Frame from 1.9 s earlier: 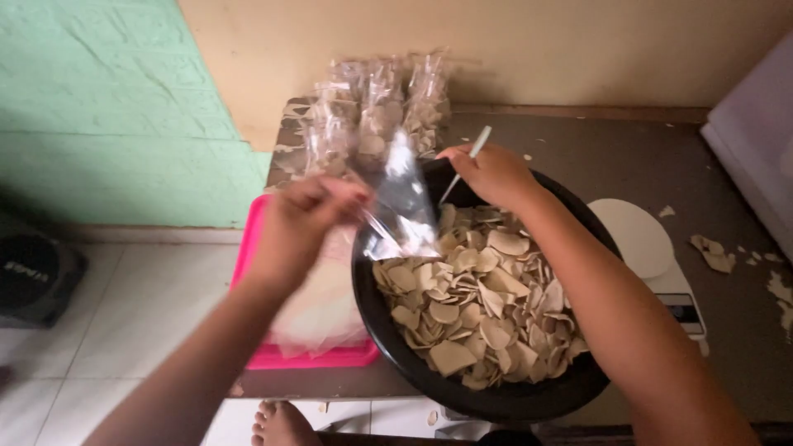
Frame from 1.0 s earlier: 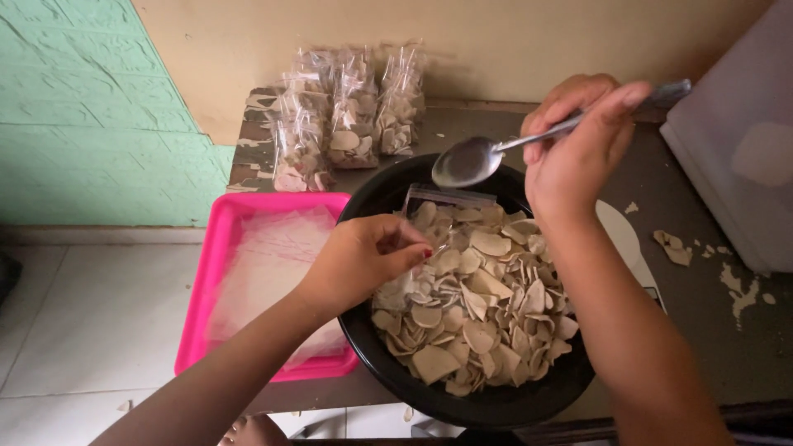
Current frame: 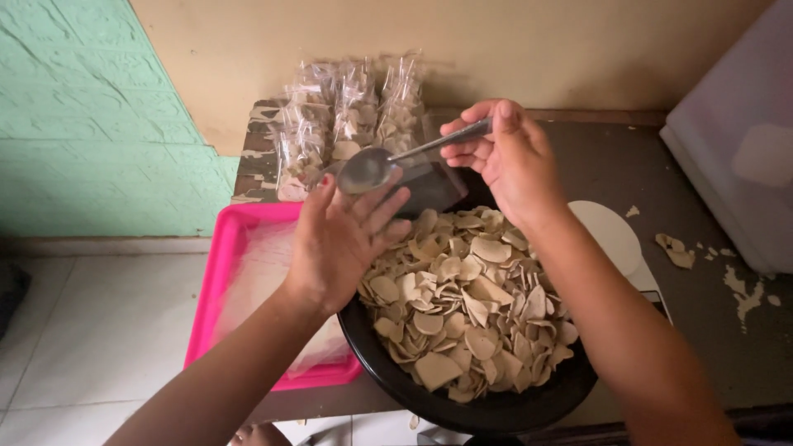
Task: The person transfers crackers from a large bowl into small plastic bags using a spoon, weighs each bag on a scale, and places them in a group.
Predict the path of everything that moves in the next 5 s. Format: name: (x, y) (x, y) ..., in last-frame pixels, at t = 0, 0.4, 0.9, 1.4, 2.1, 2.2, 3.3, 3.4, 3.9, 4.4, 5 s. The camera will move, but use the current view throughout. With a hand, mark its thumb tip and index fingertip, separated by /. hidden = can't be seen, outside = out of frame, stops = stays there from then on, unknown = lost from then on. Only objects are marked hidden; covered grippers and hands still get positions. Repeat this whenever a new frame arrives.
metal spoon: (421, 150) (450, 166) (448, 170) (519, 163) (450, 194) (442, 192) (431, 192) (426, 198) (424, 210) (427, 214) (489, 191)
small clear plastic bag: (404, 181) (393, 182) (399, 192) (402, 195) (402, 201) (401, 201) (399, 201) (397, 202) (386, 186) (384, 183) (388, 175)
left hand: (322, 175)/(379, 166) (321, 175)/(375, 170) (344, 178)/(391, 177) (341, 175)/(394, 180) (338, 179)/(393, 183) (341, 179)/(396, 183) (336, 181)/(392, 184) (338, 181)/(392, 185) (315, 180)/(371, 174) (309, 182)/(361, 168) (318, 177)/(365, 165)
right hand: (509, 103)/(471, 113) (538, 113)/(499, 129) (532, 116)/(486, 128) (598, 90)/(561, 105) (478, 134)/(461, 155) (488, 131)/(464, 148) (465, 134)/(450, 156) (453, 149)/(441, 171) (458, 149)/(445, 174) (452, 150)/(441, 178) (513, 105)/(498, 128)

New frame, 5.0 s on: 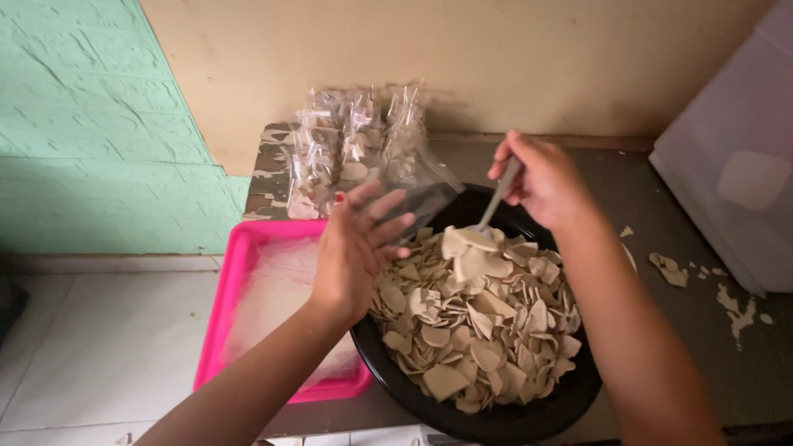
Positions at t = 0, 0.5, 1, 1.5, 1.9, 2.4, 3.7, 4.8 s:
metal spoon: (491, 209) (523, 165) (574, 125) (529, 180) (499, 215) (566, 240) (486, 263) (521, 225)
small clear plastic bag: (399, 193) (422, 212) (409, 199) (420, 204) (422, 205) (422, 207) (418, 205) (426, 205)
left hand: (336, 195)/(377, 184) (373, 196)/(417, 196) (354, 192)/(395, 191) (357, 195)/(400, 194) (356, 195)/(398, 193) (363, 198)/(406, 198) (359, 199)/(401, 194) (366, 196)/(409, 193)
right hand: (513, 131)/(499, 152) (605, 93)/(574, 114) (711, 101)/(663, 92) (508, 181)/(498, 174) (513, 140)/(500, 168) (560, 136)/(558, 187) (523, 205)/(515, 207) (582, 183)/(561, 187)

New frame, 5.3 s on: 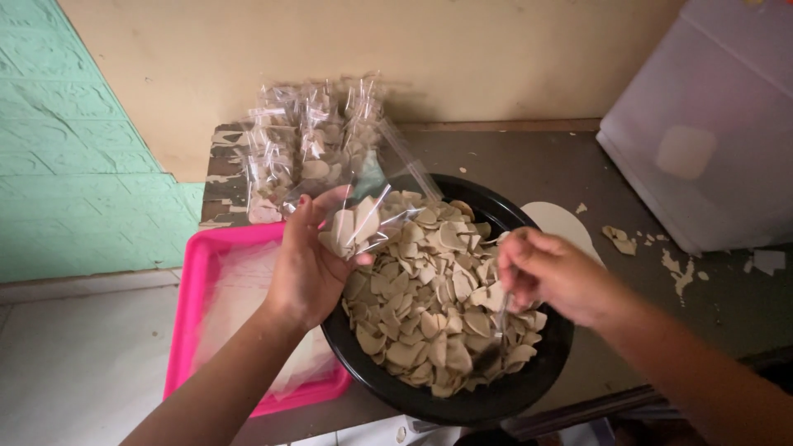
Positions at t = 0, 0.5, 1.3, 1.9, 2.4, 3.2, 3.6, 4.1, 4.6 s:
metal spoon: (502, 315) (488, 218) (449, 193) (418, 215) (411, 216) (405, 222) (453, 185) (425, 120) (443, 90)
small clear plastic bag: (367, 201) (367, 202) (363, 201) (359, 200) (359, 203) (340, 198) (344, 196) (349, 200) (335, 193)
left hand: (301, 196)/(348, 189) (305, 196)/(350, 190) (300, 197)/(345, 190) (297, 199)/(345, 192) (294, 202)/(342, 193) (273, 199)/(315, 183) (281, 198)/(322, 179) (287, 195)/(333, 179) (286, 196)/(329, 185)
right hand: (510, 241)/(499, 262) (552, 149)/(529, 166) (511, 162)/(488, 172) (427, 163)/(416, 179) (427, 176)/(419, 185) (434, 167)/(421, 183) (476, 111)/(459, 131) (476, 43)/(457, 64) (522, 17)/(496, 33)

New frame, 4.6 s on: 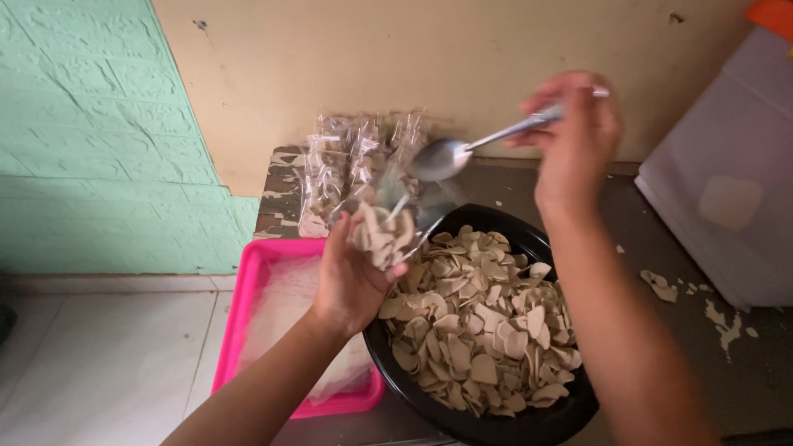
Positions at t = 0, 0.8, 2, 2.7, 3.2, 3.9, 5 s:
metal spoon: (502, 134) (431, 207) (420, 223) (415, 235) (425, 226) (482, 219) (528, 169)
small clear plastic bag: (394, 216) (377, 216) (377, 223) (377, 224) (370, 219) (388, 226) (390, 220)
left hand: (353, 215)/(388, 208) (360, 219)/(364, 203) (349, 218)/(367, 209) (348, 219)/(365, 210) (343, 215)/(356, 202) (376, 221)/(376, 205) (366, 222)/(389, 210)
right hand: (579, 78)/(554, 89) (455, 164)/(439, 172) (450, 177)/(437, 186) (442, 190)/(430, 203) (461, 178)/(447, 190) (506, 152)/(490, 162) (598, 120)/(575, 123)

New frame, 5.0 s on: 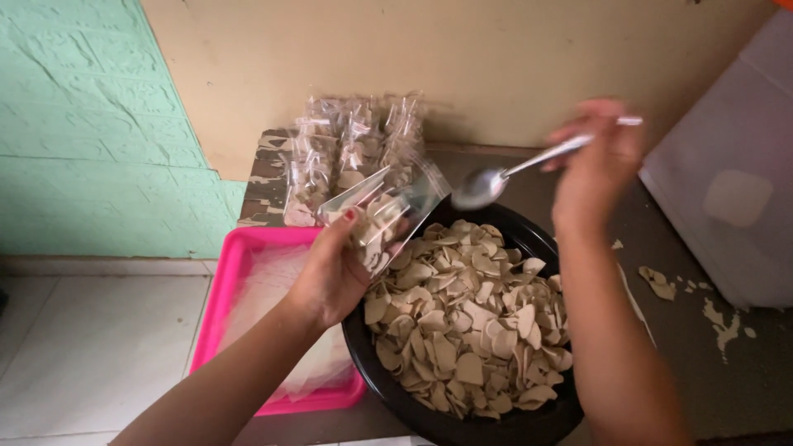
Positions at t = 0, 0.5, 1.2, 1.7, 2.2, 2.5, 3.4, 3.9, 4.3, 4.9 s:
metal spoon: (533, 161) (484, 183) (441, 206) (450, 209) (452, 214) (443, 226) (438, 228) (446, 238) (441, 236) (436, 231)
left hand: (358, 215)/(383, 202) (364, 228)/(368, 226) (377, 217)/(376, 215) (371, 224)/(375, 222) (368, 224)/(372, 220) (367, 226)/(372, 220) (370, 223)/(369, 226) (365, 229)/(367, 227) (372, 219)/(378, 218) (371, 223)/(370, 226)
right hand: (611, 108)/(586, 112) (534, 132)/(508, 138) (469, 159)/(452, 177) (477, 157)/(460, 180) (479, 154)/(464, 178) (461, 169)/(452, 190) (462, 169)/(448, 191) (464, 179)/(453, 201) (464, 179)/(452, 201) (470, 173)/(454, 192)

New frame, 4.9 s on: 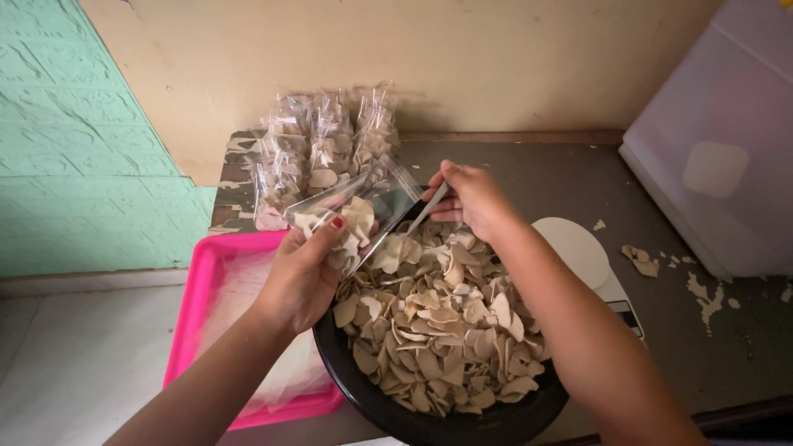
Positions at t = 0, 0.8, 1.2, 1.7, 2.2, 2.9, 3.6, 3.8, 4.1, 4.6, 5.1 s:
metal spoon: (416, 223) (468, 208) (467, 124) (496, 97) (492, 180) (453, 217) (428, 206) (439, 198) (445, 197) (446, 213) (434, 225)
left hand: (342, 220)/(342, 223) (338, 209)/(354, 204) (353, 218)/(362, 233) (321, 211)/(354, 202) (347, 227)/(350, 220) (345, 223)/(347, 214) (348, 218)/(351, 209) (344, 224)/(348, 215) stops
right hand: (446, 161)/(432, 183) (480, 139)/(470, 157) (503, 39)/(486, 67) (580, 24)/(567, 22) (531, 109)/(506, 128) (457, 157)/(447, 182) (438, 167)/(429, 175) (467, 144)/(449, 160) (471, 146)/(457, 165) (458, 150)/(445, 176) (447, 164)/(433, 186)

